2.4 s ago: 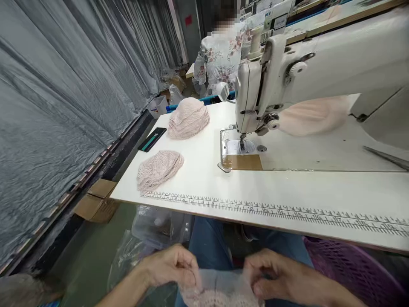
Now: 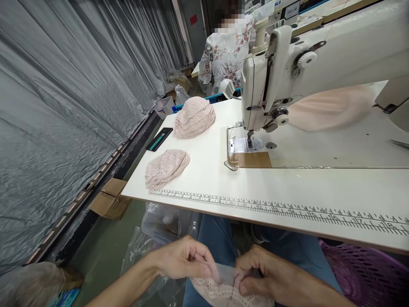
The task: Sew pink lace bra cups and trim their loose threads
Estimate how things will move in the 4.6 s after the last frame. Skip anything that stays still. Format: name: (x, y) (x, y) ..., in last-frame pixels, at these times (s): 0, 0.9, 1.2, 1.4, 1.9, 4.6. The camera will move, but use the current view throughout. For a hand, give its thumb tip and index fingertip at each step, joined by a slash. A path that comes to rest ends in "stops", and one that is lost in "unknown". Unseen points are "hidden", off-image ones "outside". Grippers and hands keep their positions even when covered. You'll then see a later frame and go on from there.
pink lace bra cup with sheer mesh lining: (227, 290) (226, 290) (231, 287) (229, 289) (237, 294) (230, 282)
left hand: (215, 273)/(221, 281) (215, 275)/(225, 281) (218, 293)/(224, 283) (216, 287)/(224, 284) outside/(231, 300) (216, 291)/(225, 274)
right hand: (238, 293)/(234, 298) (237, 298)/(242, 303) (242, 288)/(250, 301) (246, 306)/outside (246, 302)/outside (239, 290)/(255, 296)

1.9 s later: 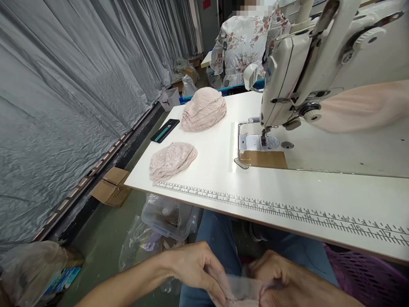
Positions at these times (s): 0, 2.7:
pink lace bra cup with sheer mesh lining: (243, 295) (234, 281)
left hand: outside/(235, 298) (219, 288)/(228, 272)
right hand: (253, 304)/outside (244, 290)/(259, 296)

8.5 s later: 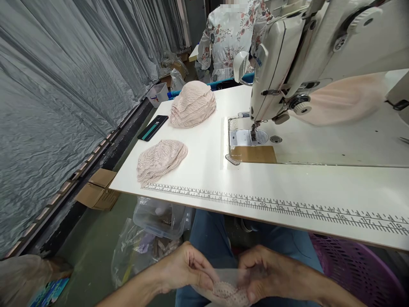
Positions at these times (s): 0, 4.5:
pink lace bra cup with sheer mesh lining: (226, 289) (293, 299)
left hand: (221, 291)/(220, 281) outside/(291, 292)

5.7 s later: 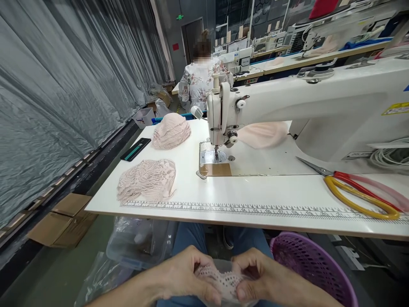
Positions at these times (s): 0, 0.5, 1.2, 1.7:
pink lace bra cup with sheer mesh lining: (224, 283) (231, 286) outside outside
left hand: outside/(209, 290) outside/(226, 301) outside outside
right hand: (235, 302)/(246, 291) outside/(261, 306) outside outside

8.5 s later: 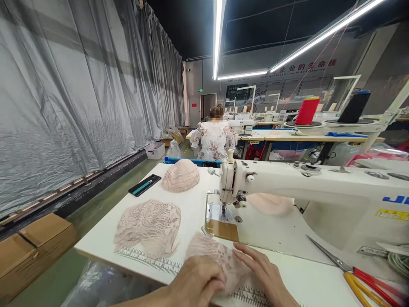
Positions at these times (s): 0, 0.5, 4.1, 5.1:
pink lace bra cup with sheer mesh lining: (217, 259) outside outside outside
left hand: (225, 283)/(223, 289) outside outside outside

